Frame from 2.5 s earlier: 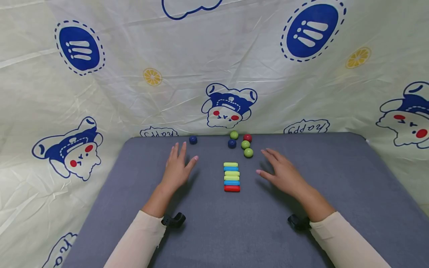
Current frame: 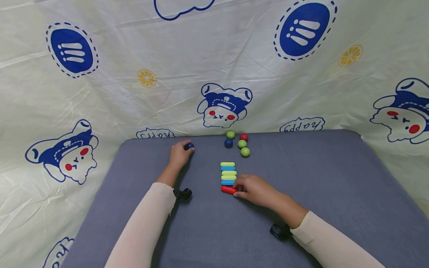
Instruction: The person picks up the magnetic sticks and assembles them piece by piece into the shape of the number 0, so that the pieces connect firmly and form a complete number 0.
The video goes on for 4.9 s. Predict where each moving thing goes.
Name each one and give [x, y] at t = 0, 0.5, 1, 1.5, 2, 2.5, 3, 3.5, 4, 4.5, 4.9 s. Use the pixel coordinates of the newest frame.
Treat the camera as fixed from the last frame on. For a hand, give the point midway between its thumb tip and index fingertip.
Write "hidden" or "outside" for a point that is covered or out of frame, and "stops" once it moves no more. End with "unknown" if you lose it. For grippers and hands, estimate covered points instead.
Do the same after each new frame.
dark blue magnetic ball: [190, 146] [192, 155] [202, 165] [209, 178] [216, 192] stops
left hand: [200, 144] [202, 153] [211, 164] [219, 178] [225, 190] stops
right hand: [242, 191] [243, 189] [244, 188] [245, 189] [244, 191] [245, 192] [245, 192] [247, 177] [251, 161] [252, 153] [251, 150]

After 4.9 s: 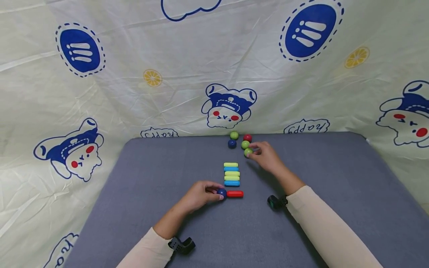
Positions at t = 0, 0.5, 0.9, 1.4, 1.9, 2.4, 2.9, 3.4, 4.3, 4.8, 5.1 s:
green magnetic ball: [249, 153] [249, 155] [249, 163] [249, 171] [250, 184] [250, 191] [248, 194] stops
left hand: [231, 192] [231, 192] [231, 191] [231, 191] [231, 192] [231, 191] [231, 191] [230, 186] [235, 181] stops
right hand: [255, 151] [254, 153] [254, 160] [255, 168] [256, 182] [256, 189] stops

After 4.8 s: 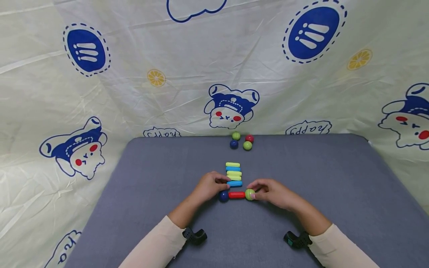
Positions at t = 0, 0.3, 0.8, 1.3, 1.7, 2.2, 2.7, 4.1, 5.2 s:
light blue magnetic stick: [235, 184] [233, 184] [229, 184] [217, 183] [211, 185] [209, 187] [213, 197] [226, 205] [226, 206]
left hand: [237, 183] [237, 183] [233, 183] [222, 183] [217, 186] [215, 188] [221, 200] [234, 207] [234, 206]

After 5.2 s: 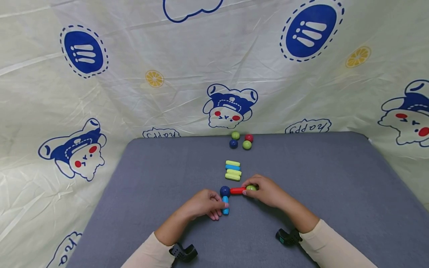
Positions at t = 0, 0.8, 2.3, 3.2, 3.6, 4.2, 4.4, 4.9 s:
dark blue magnetic ball: [233, 144] [233, 144] [233, 144] [233, 144] [231, 143] [218, 150] [216, 154] [210, 166]
left hand: [233, 206] [225, 185] [234, 142] [241, 141] [239, 142] [227, 150] [224, 153] [219, 165]

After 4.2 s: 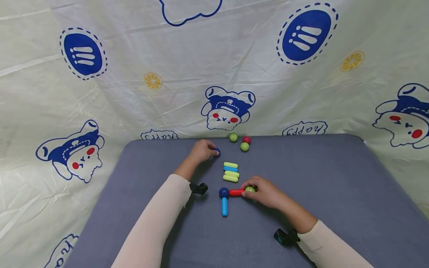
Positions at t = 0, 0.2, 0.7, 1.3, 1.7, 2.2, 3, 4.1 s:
dark blue magnetic ball: [217, 152] [214, 155] [209, 167] [210, 187] [212, 197] [214, 209] [222, 222] [225, 220]
left hand: [225, 151] [222, 155] [217, 167] [218, 186] [220, 196] [223, 208] [228, 218] [232, 219]
right hand: [249, 191] [249, 191] [248, 191] [241, 187] [233, 188] [230, 189] [230, 188] [236, 188]

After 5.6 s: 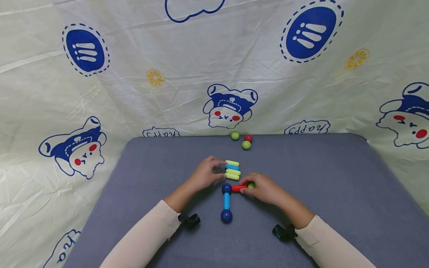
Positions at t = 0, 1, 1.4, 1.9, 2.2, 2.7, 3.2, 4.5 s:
dark blue magnetic ball: [227, 189] [226, 188] [225, 186] [225, 183] [225, 182] [225, 180] stops
red magnetic stick: [239, 188] [239, 187] [237, 185] [237, 183] [237, 182] [237, 180] stops
green magnetic ball: [251, 186] [251, 185] [249, 183] [249, 180] [249, 180] [249, 178] stops
light blue magnetic stick: [227, 202] [227, 201] [225, 199] [225, 195] [225, 195] [225, 192] [224, 190] [225, 189]
dark blue magnetic ball: [227, 217] [227, 216] [225, 213] [224, 209] [224, 209] [224, 206] [224, 203] [224, 202]
yellow-green magnetic stick: [232, 176] [231, 170] [225, 164] [221, 165] [217, 163] [209, 176] [212, 204] [223, 216]
yellow-green magnetic stick: [233, 172] [231, 166] [226, 160] stops
light blue magnetic stick: [232, 167] [230, 162] [226, 156] stops
yellow-green magnetic stick: [232, 163] [231, 158] [224, 152] stops
left hand: [234, 169] [240, 164] [232, 163] [230, 165] [226, 163] [218, 172] [221, 201] [231, 211]
right hand: [247, 187] [246, 187] [246, 184] [244, 182] [245, 181] [245, 179] stops

